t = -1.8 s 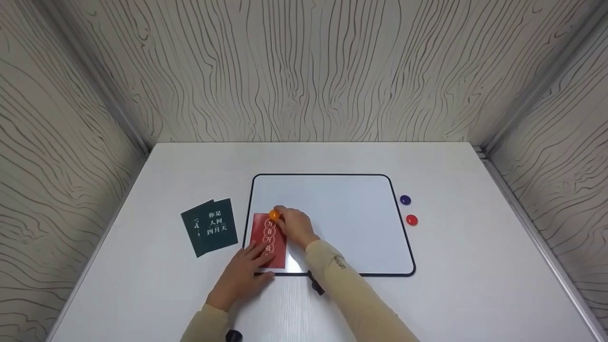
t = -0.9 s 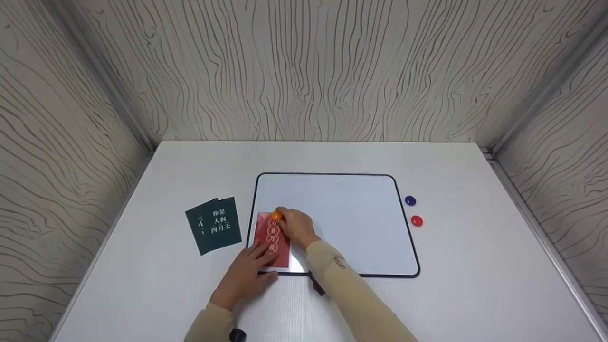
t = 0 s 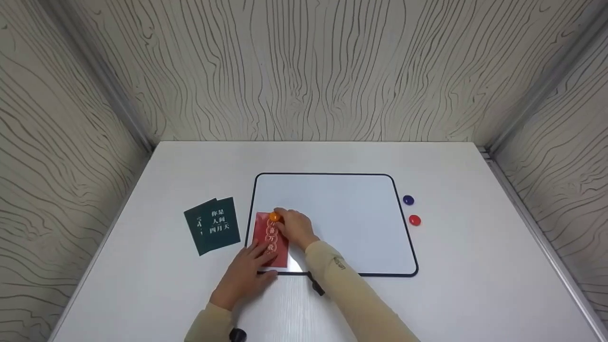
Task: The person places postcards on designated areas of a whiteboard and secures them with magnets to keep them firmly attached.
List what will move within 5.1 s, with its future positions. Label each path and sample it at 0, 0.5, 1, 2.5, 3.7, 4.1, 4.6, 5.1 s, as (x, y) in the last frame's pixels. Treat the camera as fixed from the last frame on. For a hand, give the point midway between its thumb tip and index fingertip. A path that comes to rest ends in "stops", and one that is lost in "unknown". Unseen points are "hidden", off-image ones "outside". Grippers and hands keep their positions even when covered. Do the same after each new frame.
left hand: (285, 269) (286, 266) (287, 264) (282, 254) (278, 251) (277, 251) stops
right hand: (283, 225) (286, 224) (291, 228) (320, 253) (362, 259) (373, 260) (385, 261) (390, 264)

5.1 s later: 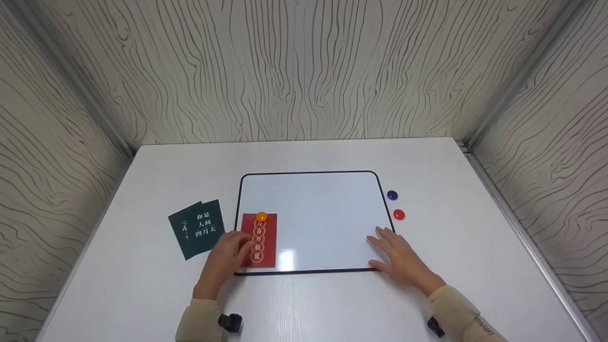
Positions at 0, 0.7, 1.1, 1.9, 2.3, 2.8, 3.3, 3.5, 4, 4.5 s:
left hand: (261, 250) (253, 247) (247, 245) (229, 240) (222, 241) (207, 243) (198, 246) stops

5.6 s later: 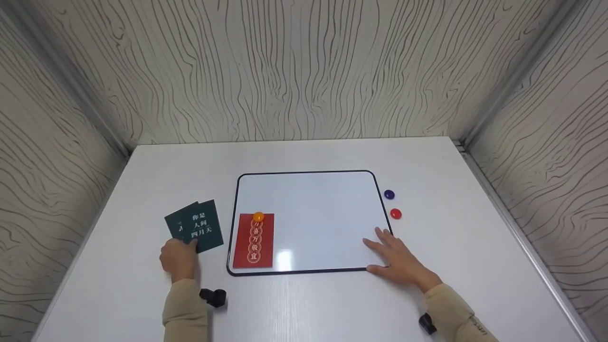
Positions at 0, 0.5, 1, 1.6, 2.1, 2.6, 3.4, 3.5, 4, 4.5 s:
dark green postcard with three lines of white text: (201, 225) (202, 223) (202, 223) (204, 222) (205, 218) (210, 214) (219, 211) (220, 211) (224, 210) (229, 210)
left hand: (197, 251) (195, 249) (194, 245) (196, 244) (197, 241) (202, 238) (212, 234) (213, 234) (219, 233) (224, 233)

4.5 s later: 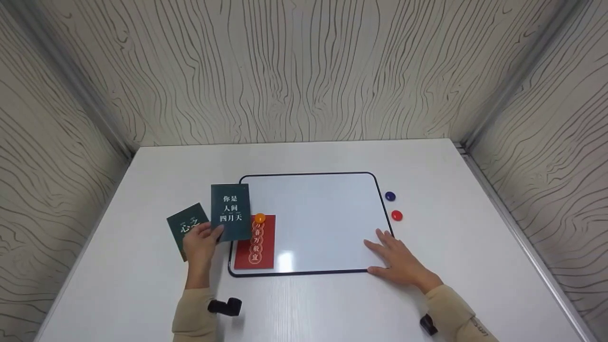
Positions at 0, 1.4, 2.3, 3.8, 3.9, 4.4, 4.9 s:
dark green postcard with three lines of white text: (231, 211) (244, 213) (254, 214) (282, 223) (284, 225) (292, 229) (298, 232)
left hand: (225, 234) (238, 234) (247, 235) (275, 242) (278, 244) (286, 247) (291, 250)

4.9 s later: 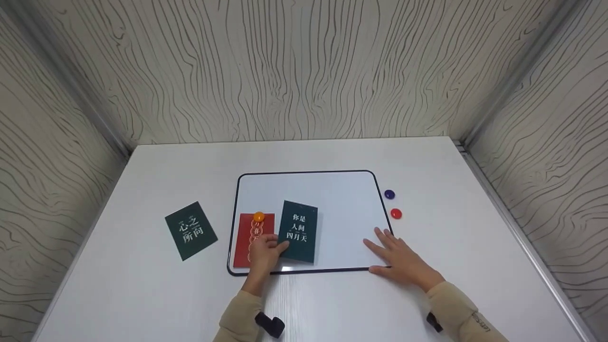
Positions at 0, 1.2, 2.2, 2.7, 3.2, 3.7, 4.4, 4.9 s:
left hand: (291, 249) (293, 250) (295, 252) (301, 256) stops

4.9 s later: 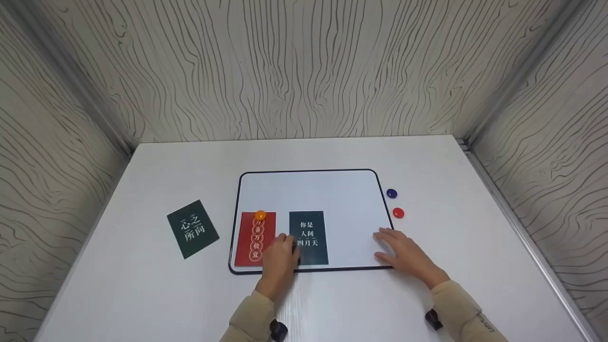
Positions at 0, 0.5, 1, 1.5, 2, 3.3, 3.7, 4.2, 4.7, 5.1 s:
left hand: (305, 253) (317, 256) (321, 262) (321, 269) (320, 272) stops
right hand: (382, 253) (391, 242) (399, 236) (406, 231) (410, 228) (410, 222) stops

